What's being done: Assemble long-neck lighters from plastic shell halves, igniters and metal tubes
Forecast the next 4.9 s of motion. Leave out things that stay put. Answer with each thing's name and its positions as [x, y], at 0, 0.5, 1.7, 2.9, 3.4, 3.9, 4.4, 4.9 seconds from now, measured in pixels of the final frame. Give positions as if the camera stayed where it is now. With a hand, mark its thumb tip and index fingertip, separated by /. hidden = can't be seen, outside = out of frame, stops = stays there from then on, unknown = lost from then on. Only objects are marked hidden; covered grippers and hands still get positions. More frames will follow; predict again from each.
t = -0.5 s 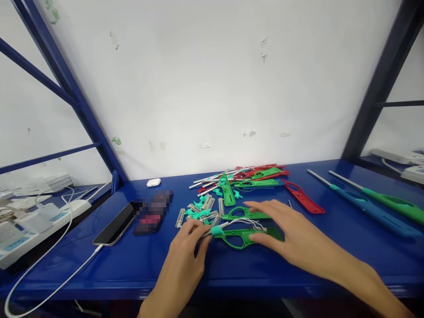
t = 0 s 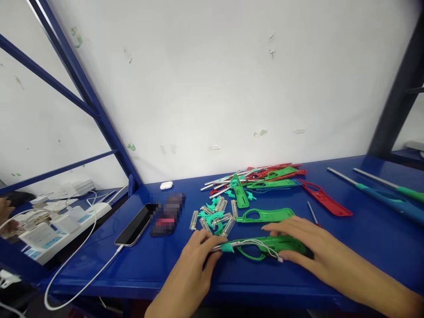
metal tube with teal collar and wires: [225, 247] [230, 257] [231, 245] [221, 247] [219, 246] [223, 247] [194, 254] [194, 255]
green plastic shell half: [272, 246] [273, 245] [271, 243] [270, 249] [266, 251] stops
left hand: [217, 249]/[231, 239] [224, 261]/[243, 240] [223, 245]/[240, 240] [216, 249]/[239, 242] [216, 248]/[238, 242] [236, 252]/[246, 232] [245, 240]/[253, 246] [245, 239]/[254, 244]
right hand: [276, 252]/[262, 231] [275, 251]/[263, 235] [278, 252]/[263, 231] [271, 274]/[266, 247] [270, 246]/[264, 244] [271, 248]/[265, 246] stops

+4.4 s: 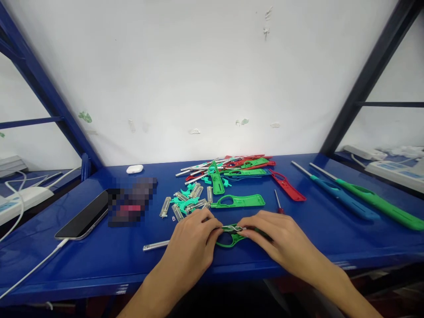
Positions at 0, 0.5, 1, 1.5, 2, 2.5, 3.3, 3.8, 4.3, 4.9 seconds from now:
left hand: [218, 226]/[224, 231] [218, 225]/[226, 229] [217, 226]/[229, 225] [212, 229]/[227, 221] [210, 236]/[228, 221] [210, 237]/[228, 226] [211, 239]/[227, 233] [212, 238]/[226, 234] [211, 240]/[225, 238] [210, 234]/[227, 232]
right hand: [244, 231]/[238, 229] [243, 232]/[238, 231] [242, 233]/[236, 234] [242, 232]/[235, 233] [245, 233]/[234, 234] [245, 236]/[232, 234] [253, 237]/[238, 236] [254, 238]/[237, 235] unknown

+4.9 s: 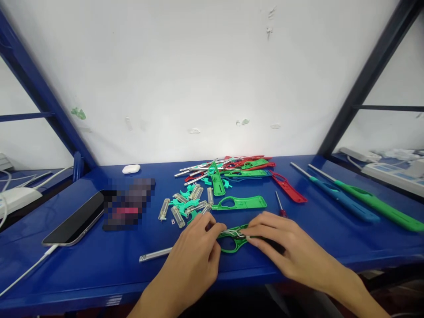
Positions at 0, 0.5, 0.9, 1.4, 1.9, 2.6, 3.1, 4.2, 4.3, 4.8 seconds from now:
metal tube with teal collar and wires: [162, 253] [162, 252] [161, 253] [161, 254] [161, 253] [161, 252] [157, 241] [187, 238] [165, 243] [176, 240]
left hand: [212, 238]/[229, 236] [214, 235]/[228, 238] [220, 231]/[230, 234] [218, 229]/[226, 236] [221, 231]/[229, 234] [217, 231]/[228, 232] [203, 237]/[215, 231] [204, 244]/[218, 235] [212, 252]/[229, 240] [219, 260]/[241, 240]

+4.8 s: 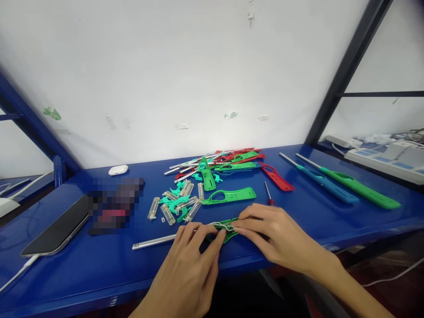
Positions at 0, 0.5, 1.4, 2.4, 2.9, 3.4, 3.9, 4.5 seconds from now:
metal tube with teal collar and wires: [166, 238] [166, 238] [180, 235] stops
green plastic shell half: [231, 231] [231, 231] [231, 227] [221, 231] stops
left hand: [209, 253]/[230, 232] [210, 253]/[230, 232] [186, 225]/[193, 219] [186, 228]/[190, 224] [167, 217]/[173, 215] [148, 211]/[152, 209] [146, 215]/[152, 207] [156, 219]/[167, 218]
right hand: [240, 228]/[232, 231] [243, 234]/[238, 238] [246, 221]/[238, 225] [240, 218]/[227, 194] [243, 216]/[231, 199] [218, 180]/[219, 175] [214, 179]/[223, 188] [211, 179]/[222, 192]

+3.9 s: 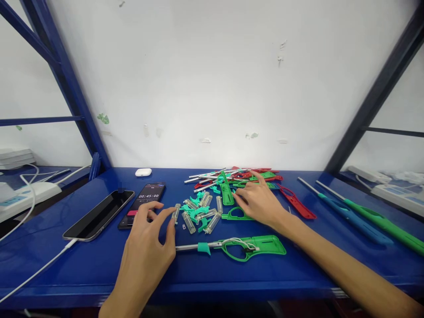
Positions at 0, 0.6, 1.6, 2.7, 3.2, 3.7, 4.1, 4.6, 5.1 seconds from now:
clear plastic gas tank: [219, 205] [219, 205] [219, 205] [219, 195] [239, 263] [238, 258] [234, 258] [232, 265] [230, 265]
tiny metal clip: [184, 227] [184, 227] [184, 227] [180, 216] [220, 247] [223, 249] [223, 254] hidden hidden
left hand: [174, 218]/[176, 211] [179, 224]/[186, 224] [181, 224]/[184, 231] [175, 219]/[180, 217] [211, 249]/[220, 249] [217, 250]/[224, 251] [219, 254]/[221, 247] [220, 253]/[201, 272] [220, 252]/[195, 275]
right hand: [234, 193]/[241, 204] [232, 193]/[242, 207] [229, 197]/[236, 209] [218, 198]/[222, 200] [238, 266]/[233, 261] [240, 260]/[233, 253] [238, 261]/[232, 253] [240, 259]/[229, 253] [241, 258]/[226, 252]

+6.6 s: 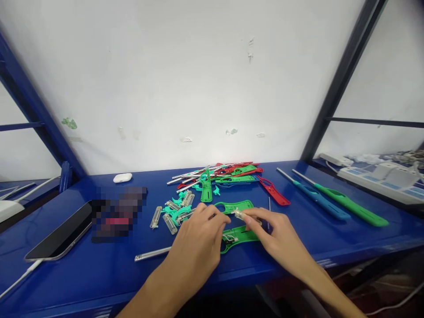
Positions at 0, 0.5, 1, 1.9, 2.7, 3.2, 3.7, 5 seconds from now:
green plastic shell half: [238, 236] [238, 236] [238, 236] [238, 236] [235, 237] [235, 238] [234, 240] [235, 244]
teal plastic trigger: hidden [175, 207] [185, 213] [229, 226] [221, 237] [218, 236] [219, 247] [223, 254]
left hand: [219, 222]/[230, 225] [177, 203]/[182, 204] [179, 219]/[175, 231] [221, 224]/[221, 234] [210, 237]/[213, 248] [209, 228]/[212, 242] [208, 241]/[212, 251] [213, 247]/[212, 257]
right hand: [243, 216]/[237, 217] [241, 211]/[237, 204] [232, 243]/[233, 238] [235, 229]/[233, 229] [227, 241]/[225, 240] [236, 226]/[240, 237] [230, 241]/[231, 243] [233, 229]/[237, 239]

